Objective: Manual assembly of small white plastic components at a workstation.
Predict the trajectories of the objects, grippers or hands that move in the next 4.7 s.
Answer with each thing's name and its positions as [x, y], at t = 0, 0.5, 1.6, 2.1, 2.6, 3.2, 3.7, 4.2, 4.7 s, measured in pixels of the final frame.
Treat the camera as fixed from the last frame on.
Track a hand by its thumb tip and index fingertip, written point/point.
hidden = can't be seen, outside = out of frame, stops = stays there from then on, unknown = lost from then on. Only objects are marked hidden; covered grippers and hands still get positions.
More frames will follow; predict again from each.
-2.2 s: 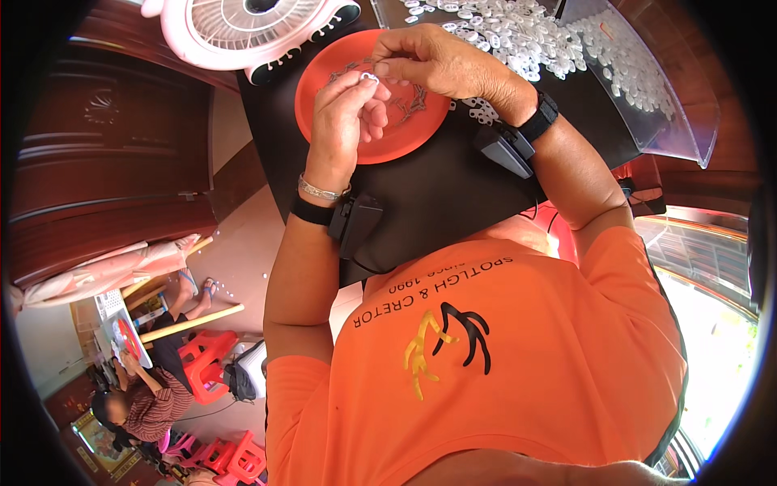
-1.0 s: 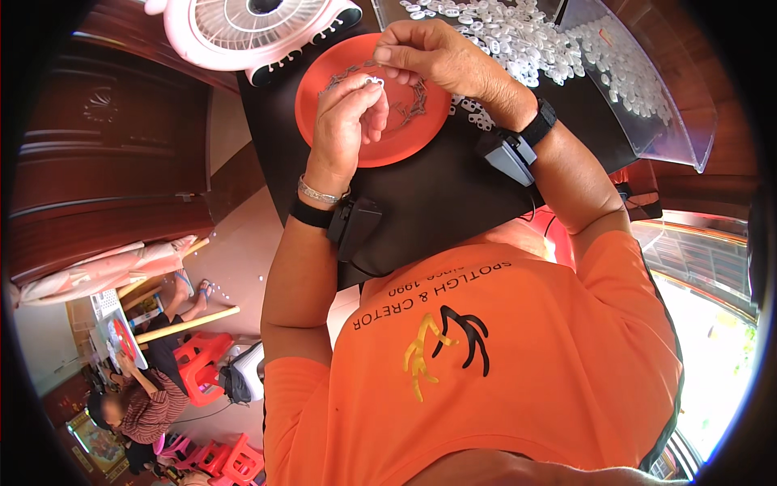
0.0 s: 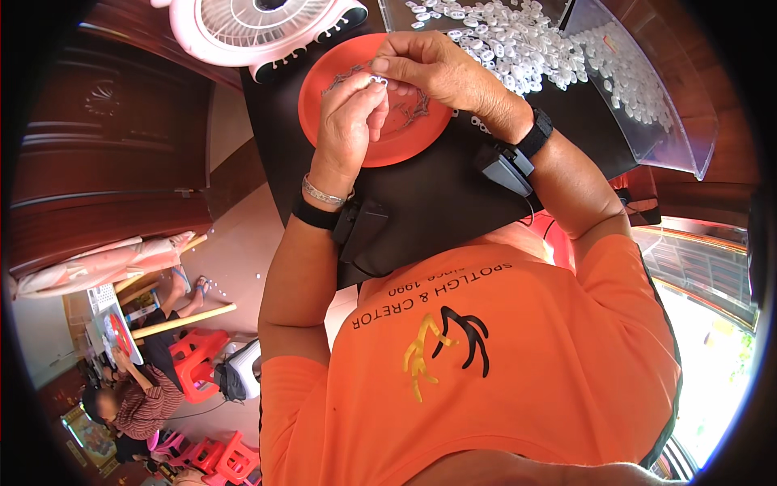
small white plastic piece: [379, 80] [376, 82] [378, 87] [369, 85] [371, 79] [374, 78] [357, 75] [377, 82] [372, 83]
thin metal pin: hidden hidden hidden hidden [373, 71] [373, 70] [355, 67] [377, 75] [372, 74]
small white plastic piece: hidden hidden hidden hidden [454, 35] [402, 52] [383, 80] [387, 65] [392, 92]
left hand: [378, 81]/[387, 102] [374, 85]/[377, 111] [375, 89]/[374, 115] [365, 85]/[367, 112] [368, 81]/[369, 105] [368, 81]/[377, 103] [349, 79]/[364, 96] [374, 85]/[381, 109] [364, 85]/[374, 104]
right hand: [372, 65]/[377, 78] [374, 68]/[383, 75] [373, 75]/[383, 81] [363, 67]/[380, 80] [472, 35]/[464, 29] [411, 49]/[390, 38] [392, 80]/[382, 74] [399, 60]/[390, 58] [396, 86]/[382, 84]

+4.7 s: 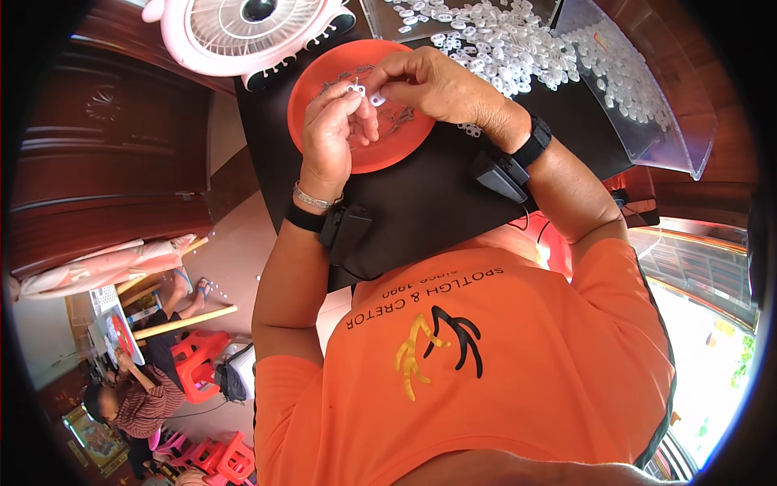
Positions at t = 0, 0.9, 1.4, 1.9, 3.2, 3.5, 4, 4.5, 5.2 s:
small white plastic piece: [357, 90] [367, 92] [371, 94] [374, 95] [363, 96] [366, 97] [367, 103] hidden hidden
small white plastic piece: [378, 98] [375, 75] [376, 80] [375, 89] [364, 87] [366, 91] [367, 98] hidden hidden
right hand: [381, 92]/[368, 90] [381, 66]/[369, 68] [382, 73]/[368, 73] [380, 85]/[369, 85] [374, 104]/[355, 77] [371, 112]/[351, 81] [367, 118]/[350, 85] [366, 114]/[350, 92] unknown

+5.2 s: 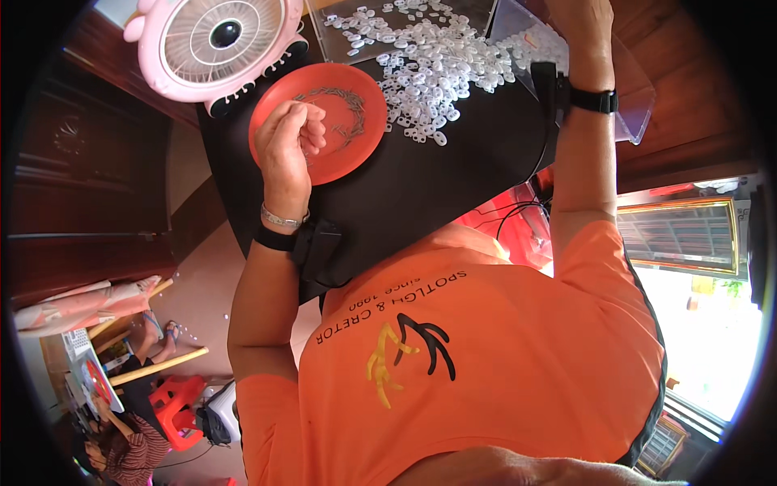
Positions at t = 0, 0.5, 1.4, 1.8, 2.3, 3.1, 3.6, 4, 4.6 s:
small white plastic piece: hidden hidden [296, 101] [289, 99] [285, 100] [281, 100] [291, 97] [328, 111] [331, 113]
left hand: [297, 106]/[319, 114] [303, 105]/[323, 116] [281, 100]/[305, 108] [282, 98]/[295, 107] [281, 100]/[291, 112] [275, 102]/[288, 109] [287, 99]/[300, 110] [324, 113]/[332, 127] [327, 114]/[334, 133]
right hand: outside [416, 57]/[414, 57] [302, 93]/[300, 93] [314, 96]/[308, 93] [337, 119]/[336, 110] [330, 131]/[317, 131] [335, 104]/[326, 96] [342, 76]/[339, 84] [328, 98]/[334, 111]

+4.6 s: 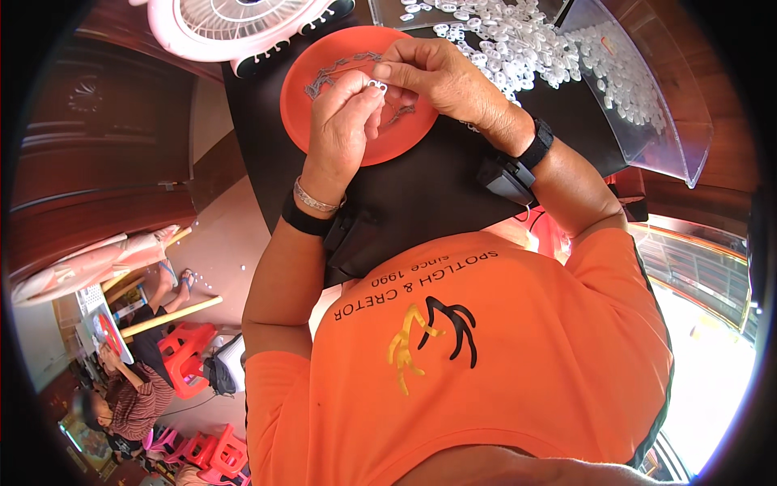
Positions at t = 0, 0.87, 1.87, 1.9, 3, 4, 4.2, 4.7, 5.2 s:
small white plastic piece: [378, 86] [379, 87] [362, 78] [363, 78] [357, 78] [373, 86] stops
left hand: [373, 87]/[379, 108] [378, 89]/[380, 110] [357, 80]/[362, 100] [357, 80]/[362, 100] [352, 81]/[356, 100] [372, 87]/[379, 102] [373, 88]/[379, 105] [371, 88]/[382, 106] [366, 85]/[382, 97]
right hand: [375, 68]/[380, 81] [377, 70]/[385, 83] [476, 40]/[491, 41] [476, 47]/[490, 47] [432, 55]/[436, 51] [393, 65]/[381, 60] [391, 66]/[383, 61] [392, 75]/[380, 69] [385, 96]/[377, 73]

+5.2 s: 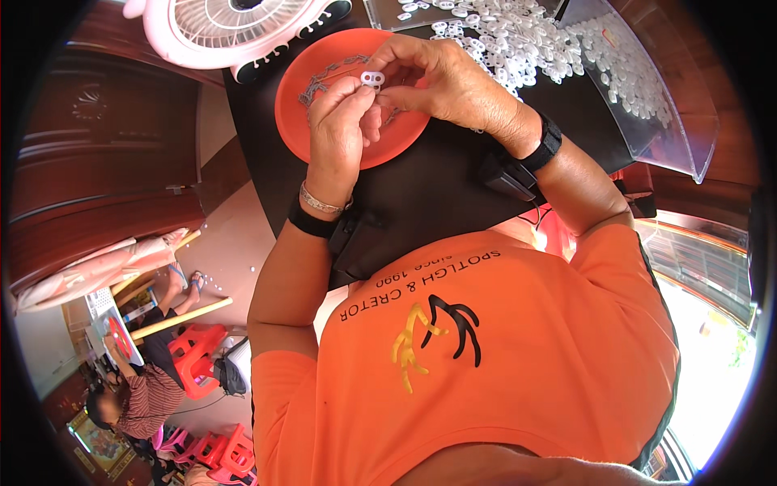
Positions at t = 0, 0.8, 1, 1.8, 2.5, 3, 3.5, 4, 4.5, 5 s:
left hand: [365, 86]/[382, 97] [362, 82]/[383, 88] [361, 83]/[383, 90] [354, 86]/[381, 102] [346, 80]/[366, 94] [346, 79]/[366, 95] [345, 76]/[365, 93] [352, 74]/[371, 92] [325, 70]/[346, 79] [340, 78]/[350, 90]
right hand: [386, 96]/[376, 74] [378, 105]/[371, 77] [377, 109]/[366, 73] [377, 106]/[364, 80] [372, 97]/[364, 69] unknown

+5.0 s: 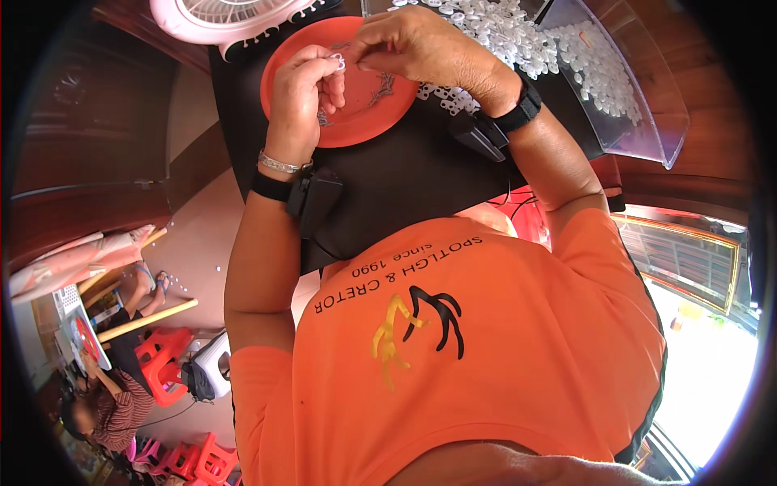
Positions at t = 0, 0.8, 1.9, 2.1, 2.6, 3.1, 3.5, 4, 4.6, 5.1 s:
small white plastic piece: [338, 61] [356, 67] [308, 46] [308, 44] [339, 56] [353, 58] [352, 59] [353, 61] [336, 58] [341, 55]
left hand: [332, 58]/[339, 71] [347, 59]/[355, 72] [302, 45]/[311, 57] [304, 44]/[313, 56] [334, 57]/[342, 69] [349, 60]/[356, 76] [351, 60]/[356, 77] [353, 64]/[360, 77] [335, 59]/[340, 75] [338, 57]/[342, 75]
right hand: [363, 55]/[353, 49] [354, 51]/[354, 45] [341, 103]/[347, 90] [346, 98]/[349, 87] [359, 45]/[353, 42] [356, 35]/[359, 49] [355, 36]/[360, 55] [349, 44]/[356, 59] outside/[387, 9] [461, 33]/[463, 27]

